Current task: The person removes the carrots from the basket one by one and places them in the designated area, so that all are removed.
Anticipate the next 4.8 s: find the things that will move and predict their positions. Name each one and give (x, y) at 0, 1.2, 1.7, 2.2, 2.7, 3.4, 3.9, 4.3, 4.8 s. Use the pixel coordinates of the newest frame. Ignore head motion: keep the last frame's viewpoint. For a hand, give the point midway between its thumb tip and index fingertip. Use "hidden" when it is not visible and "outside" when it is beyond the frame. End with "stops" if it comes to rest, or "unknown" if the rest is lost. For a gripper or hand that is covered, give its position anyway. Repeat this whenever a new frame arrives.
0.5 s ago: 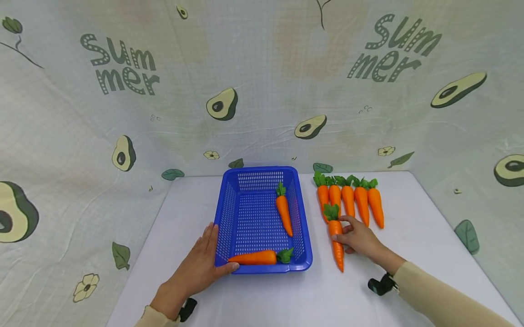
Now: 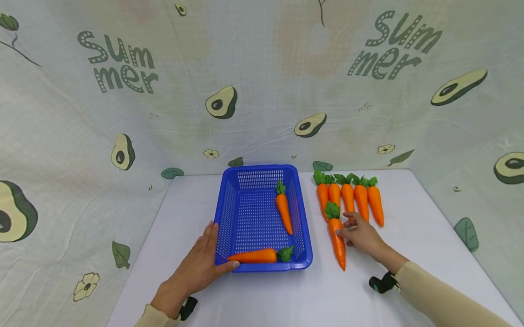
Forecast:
orange toy carrot with green top: (283, 208) (283, 208) (283, 208) (283, 211) (266, 216) (249, 233) (245, 230) (243, 214) (252, 201)
right hand: (344, 226) (292, 180) (274, 186) (275, 192) (269, 202) (248, 225) (242, 229) (241, 209) (252, 195)

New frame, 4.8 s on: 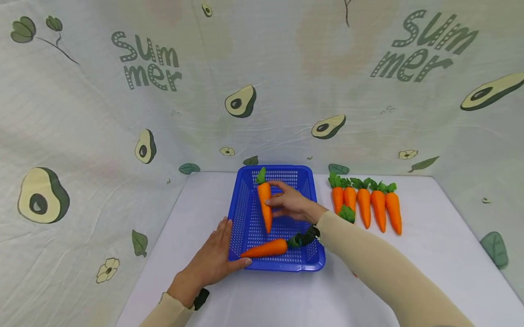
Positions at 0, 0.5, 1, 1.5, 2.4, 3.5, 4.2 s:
orange toy carrot with green top: (265, 201) (278, 194) (292, 191) (307, 189) (342, 193) (377, 231) (376, 244)
right hand: (266, 194) (280, 186) (295, 183) (309, 180) (345, 184) (378, 221) (375, 234)

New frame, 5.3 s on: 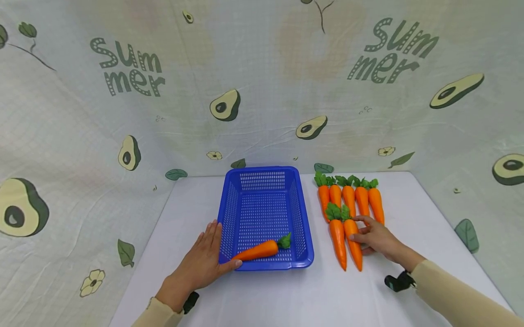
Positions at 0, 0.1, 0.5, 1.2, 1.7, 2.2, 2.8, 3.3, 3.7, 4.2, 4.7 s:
orange toy carrot with green top: (353, 239) (353, 238) (344, 230) stops
orange toy carrot with green top: (263, 250) (263, 250) (263, 250) (263, 250) (263, 250) (263, 250) (263, 249) (257, 243) (247, 234) (238, 232) (236, 228)
right hand: (356, 231) (357, 231) (360, 229) (348, 199) (303, 194) (261, 227) (262, 238) (258, 235) (253, 216) (244, 230) (239, 220)

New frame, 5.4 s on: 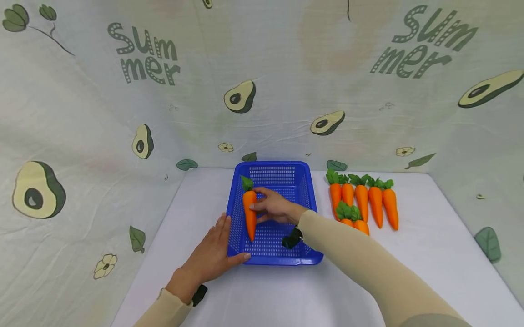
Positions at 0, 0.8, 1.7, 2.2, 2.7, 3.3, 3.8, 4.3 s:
orange toy carrot with green top: (250, 210) (270, 196) (298, 189) (323, 190) (361, 205) (384, 233) (379, 237) (380, 238)
right hand: (250, 200) (272, 185) (303, 178) (330, 178) (368, 194) (390, 222) (384, 227) (383, 229)

